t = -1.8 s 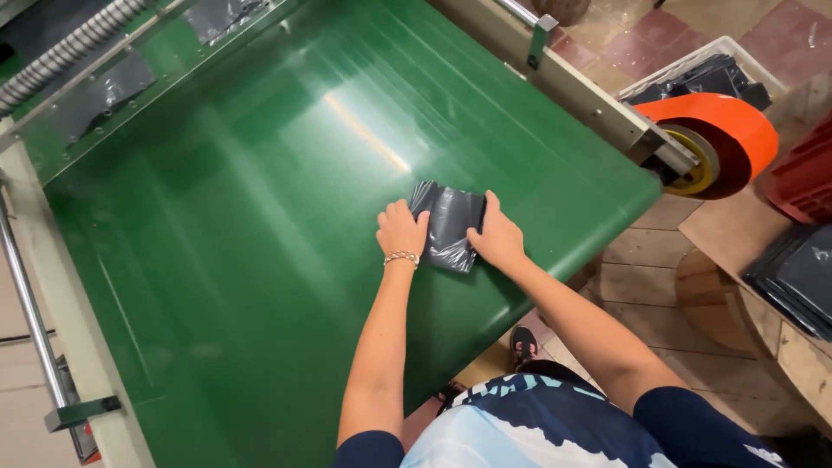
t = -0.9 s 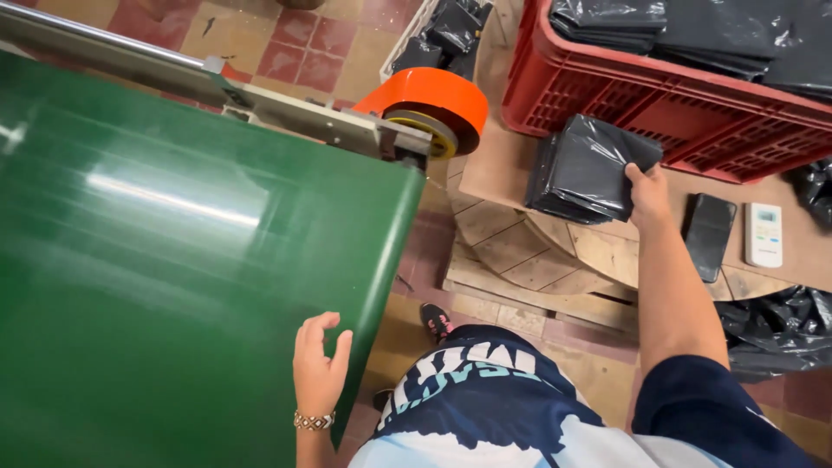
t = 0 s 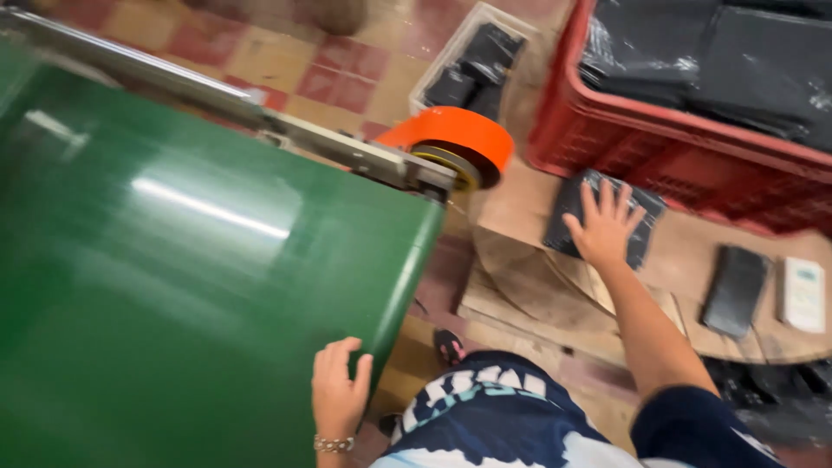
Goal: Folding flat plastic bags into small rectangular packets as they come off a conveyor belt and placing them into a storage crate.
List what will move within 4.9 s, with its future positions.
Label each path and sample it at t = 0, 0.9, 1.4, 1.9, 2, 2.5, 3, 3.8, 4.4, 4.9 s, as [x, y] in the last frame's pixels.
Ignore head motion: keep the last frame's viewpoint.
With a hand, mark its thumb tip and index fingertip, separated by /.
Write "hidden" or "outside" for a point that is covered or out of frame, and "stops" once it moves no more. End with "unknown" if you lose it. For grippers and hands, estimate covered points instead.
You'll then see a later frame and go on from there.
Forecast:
black plastic bag: hidden outside outside outside outside outside outside [187, 365] [183, 441] [207, 360]
left hand: [367, 355]/[360, 342] outside outside outside outside outside outside outside/[288, 459] outside [92, 436]/[86, 433]
right hand: [568, 215]/[589, 183] [307, 358]/[305, 342] [267, 418]/[267, 405] [279, 414]/[280, 404] [281, 406]/[281, 396] [300, 366]/[299, 357] [320, 339]/[318, 328] [334, 318]/[348, 281] [381, 350]/[376, 321] [187, 237]/[215, 278]

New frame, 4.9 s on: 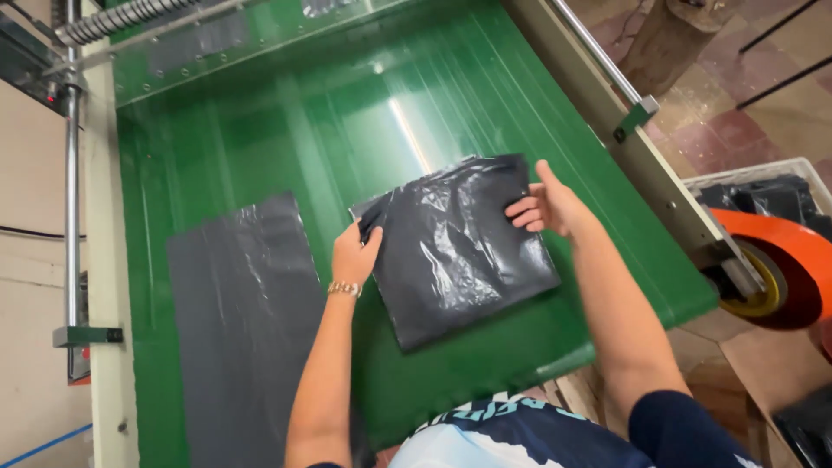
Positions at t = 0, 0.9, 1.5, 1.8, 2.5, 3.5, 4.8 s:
black plastic bag: [455, 250] [435, 232] [460, 276] [464, 274] [468, 273] [495, 269] [495, 269]
black plastic bag: [254, 331] [254, 331] [254, 331] [254, 331] [254, 331] [254, 331] [244, 284]
left hand: [383, 234]/[374, 228] [468, 257]/[464, 248] [379, 286]/[374, 278] [444, 282]/[427, 256] [437, 329]/[430, 328] [452, 279]/[427, 272] [164, 257]/[160, 253]
right hand: [544, 163]/[513, 202] [468, 186]/[481, 163] [543, 260]/[528, 256] [480, 262]/[465, 245] [450, 335]/[435, 300] [527, 304]/[532, 292] [292, 227]/[294, 232]

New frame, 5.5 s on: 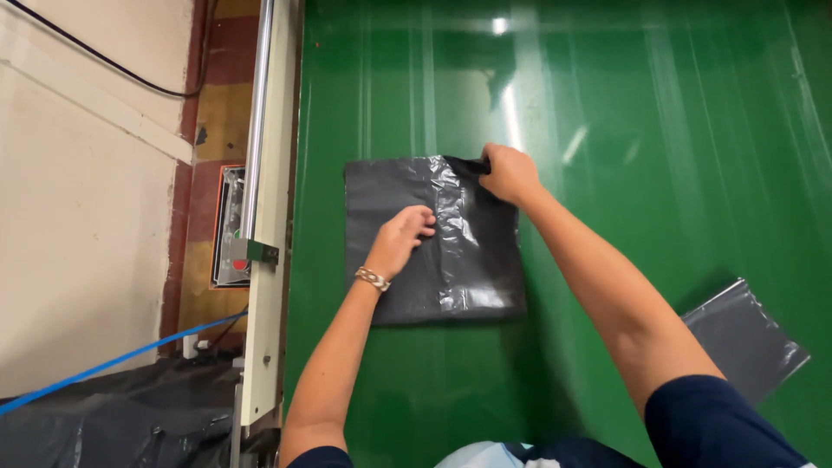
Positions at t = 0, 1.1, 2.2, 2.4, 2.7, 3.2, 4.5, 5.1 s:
black plastic bag: [434, 239] [433, 280] [497, 313] [585, 347] [746, 354] [720, 337] outside outside
left hand: [411, 209]/[419, 205] [383, 325]/[378, 327] [480, 303]/[467, 295] [593, 360]/[585, 346] [737, 329]/[718, 314] [733, 312]/[707, 290] outside outside
right hand: [478, 183]/[486, 165] [483, 330]/[473, 308] [517, 340]/[511, 331] [597, 364]/[609, 341] [789, 381]/outside [780, 375]/[824, 355] outside outside

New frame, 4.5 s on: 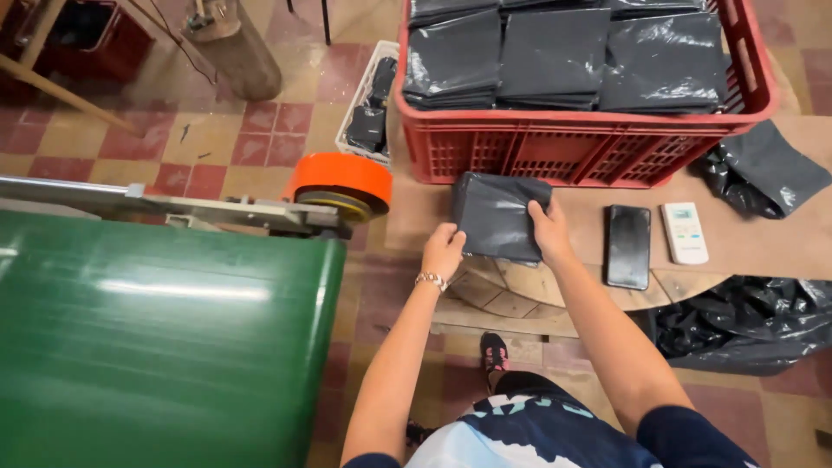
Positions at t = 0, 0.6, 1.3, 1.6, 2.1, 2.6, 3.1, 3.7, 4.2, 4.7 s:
left hand: [462, 237]/[457, 233] [487, 201]/[460, 186] [473, 222]/[444, 210] [439, 350]/[417, 339] outside outside outside outside outside outside
right hand: [530, 206]/[534, 196] [519, 190]/[529, 189] [525, 198]/[533, 204] [513, 261]/[516, 259] outside outside outside outside outside outside

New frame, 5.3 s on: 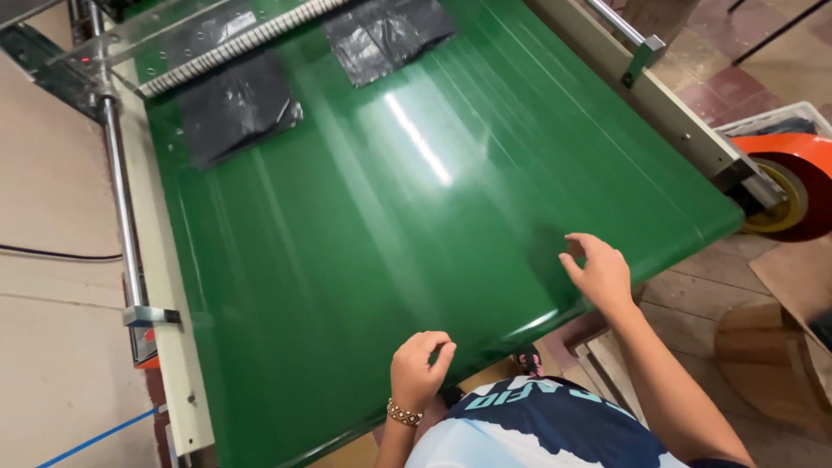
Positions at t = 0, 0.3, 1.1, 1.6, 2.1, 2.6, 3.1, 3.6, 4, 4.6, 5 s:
black plastic bag: [387, 31] [387, 31] [507, 183] [504, 177] [524, 180] [482, 177] [473, 173] [481, 188] [490, 186] [492, 189] [518, 199]
left hand: [448, 342]/[448, 346] [479, 341]/[472, 331] [491, 306]/[504, 297] [520, 325]/[507, 288] [483, 280]/[483, 277] [416, 158]/[404, 158] [463, 170]/[458, 168] [394, 201]/[413, 199] [480, 205]/[463, 180] [459, 251]/[450, 246] [487, 203]/[494, 227]
right hand: [565, 256]/[567, 239] [588, 245]/[597, 233] [610, 255]/[637, 240] [602, 223]/[615, 196] [636, 200]/[610, 217] [507, 107]/[518, 114] [493, 129]/[500, 118] [549, 188]/[537, 183] [490, 210]/[480, 177] [489, 228]/[479, 190] [512, 258]/[501, 256]

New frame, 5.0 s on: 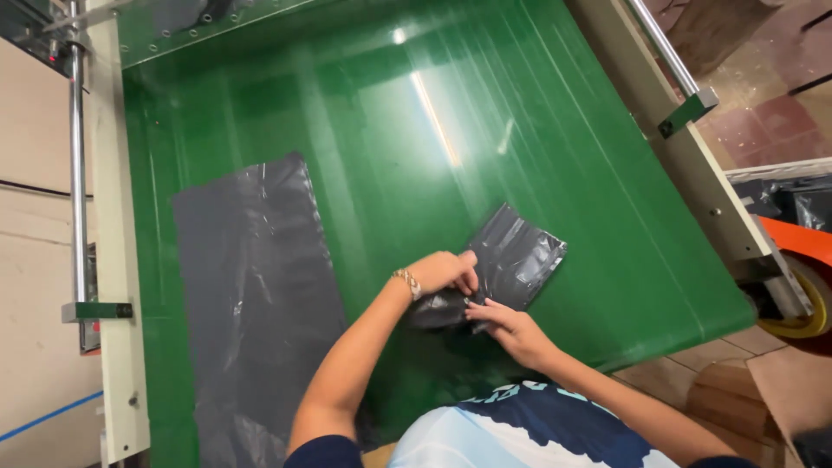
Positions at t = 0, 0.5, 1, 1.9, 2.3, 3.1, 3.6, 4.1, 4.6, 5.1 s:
black plastic bag: [260, 306] [260, 306] [269, 309] [261, 278] [286, 236] [278, 241] [280, 270] [275, 272] [296, 282] [326, 293]
left hand: [467, 260]/[472, 284] [484, 240]/[459, 237] [341, 361]/[305, 346] [208, 313]/[251, 324] [176, 256]/[192, 265] [177, 229]/[226, 226] [194, 270]/[179, 262] [237, 313]/[211, 280] [246, 344]/[238, 346] [269, 287]/[275, 296]
right hand: [486, 319]/[475, 314] [545, 273]/[532, 273] [404, 424]/[378, 400] [296, 354]/[293, 348] [275, 176]/[279, 173] [281, 194]/[274, 182] [298, 278]/[290, 267] [270, 274]/[271, 227] [261, 353]/[232, 327] [317, 304]/[310, 307]

